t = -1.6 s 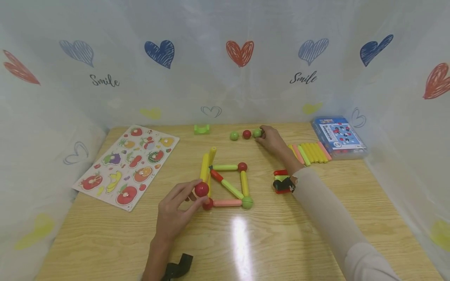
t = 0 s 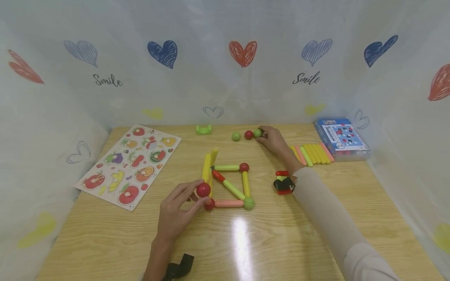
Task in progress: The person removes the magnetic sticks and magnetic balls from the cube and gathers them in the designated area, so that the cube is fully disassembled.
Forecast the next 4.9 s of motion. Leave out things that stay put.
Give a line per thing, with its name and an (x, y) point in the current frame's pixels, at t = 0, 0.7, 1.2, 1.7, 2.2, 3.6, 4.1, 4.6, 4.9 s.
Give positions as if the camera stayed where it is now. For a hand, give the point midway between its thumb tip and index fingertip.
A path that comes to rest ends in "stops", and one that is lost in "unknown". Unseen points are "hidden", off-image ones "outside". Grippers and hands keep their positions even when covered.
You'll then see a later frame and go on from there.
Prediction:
green magnetic ball: (257, 133) (259, 134) (264, 137) (261, 134) (255, 130) (285, 136) stops
long yellow magnetic stick: (206, 168) (206, 168) (206, 168) (206, 168) (206, 168) (209, 169) (246, 149) (285, 154) (286, 155)
right hand: (256, 134) (260, 134) (264, 136) (260, 134) (254, 131) (210, 158) (248, 151) (286, 160) (287, 163)

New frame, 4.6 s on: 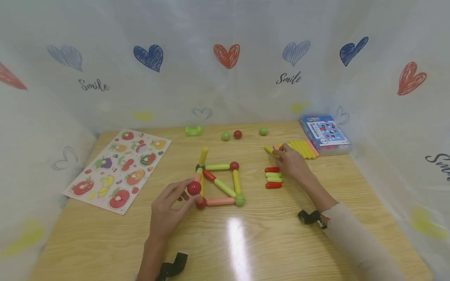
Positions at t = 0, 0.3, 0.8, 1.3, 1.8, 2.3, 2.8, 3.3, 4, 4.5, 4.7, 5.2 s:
long yellow magnetic stick: (203, 156) (203, 156) (203, 156) (204, 157) (221, 154) (258, 150) (268, 150) stops
red magnetic ball: (194, 188) (195, 188) (195, 188) (195, 188) (194, 187) (194, 187) (195, 188) (195, 188) (197, 186) (203, 183) (223, 162) (252, 137)
right hand: (273, 157) (274, 160) (248, 163) (201, 154) (223, 152) (258, 153) (270, 158) (248, 167) (190, 192) (196, 187) (216, 167) (248, 138)

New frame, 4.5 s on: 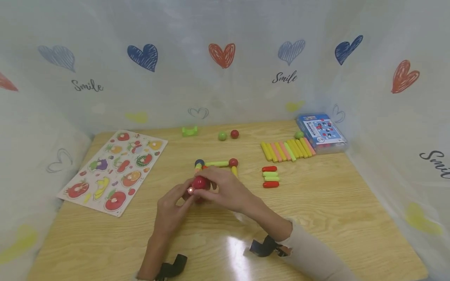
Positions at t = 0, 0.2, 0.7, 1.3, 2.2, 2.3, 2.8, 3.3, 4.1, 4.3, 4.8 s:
red magnetic ball: (200, 183) (219, 163) (248, 136) (245, 130) stops
long pink magnetic stick: (195, 178) (195, 178) (195, 178) (195, 178) (197, 183) (196, 183) (206, 168) (203, 158) (260, 150) stops
left hand: (192, 190) (195, 191) (195, 191) (195, 190) (195, 190) (194, 189) (193, 192) (194, 192) (195, 193) (196, 195) (198, 202)
right hand: (193, 187) (213, 167) (245, 137) (243, 131) (196, 182) (193, 184) (201, 171) (198, 166) (259, 153) (260, 154) (234, 169)

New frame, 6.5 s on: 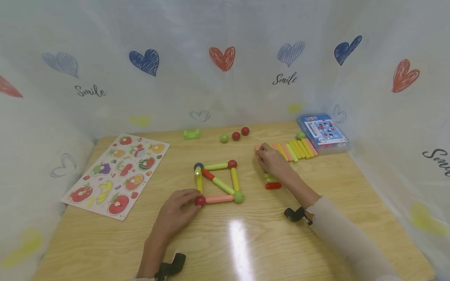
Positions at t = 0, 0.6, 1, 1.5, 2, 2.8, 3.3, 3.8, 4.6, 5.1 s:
short light green magnetic stick: (198, 172) (198, 172) (197, 171) (225, 172) (269, 191) (270, 190) stops
green magnetic ball: (238, 197) (238, 197) (238, 197) (238, 197) (238, 197) (238, 197) (238, 196) (241, 195) (257, 160) (259, 130)
right hand: (256, 158) (224, 167) (193, 171) (224, 176) (269, 195) (261, 194) (231, 199) (234, 198) (252, 162) (255, 131)

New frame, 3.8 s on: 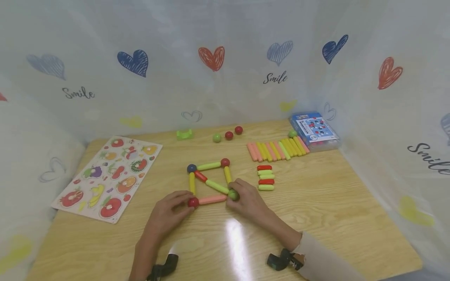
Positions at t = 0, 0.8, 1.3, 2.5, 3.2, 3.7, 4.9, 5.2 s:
green magnetic ball: (233, 194) (249, 159) (251, 130) (246, 128) stops
long yellow magnetic stick: (228, 176) (228, 176) (228, 176) (228, 176) (227, 175) (230, 178) (245, 161) (242, 150)
right hand: (227, 197) (244, 161) (248, 130) (243, 128) (229, 183) (231, 182) (245, 165) (247, 158)

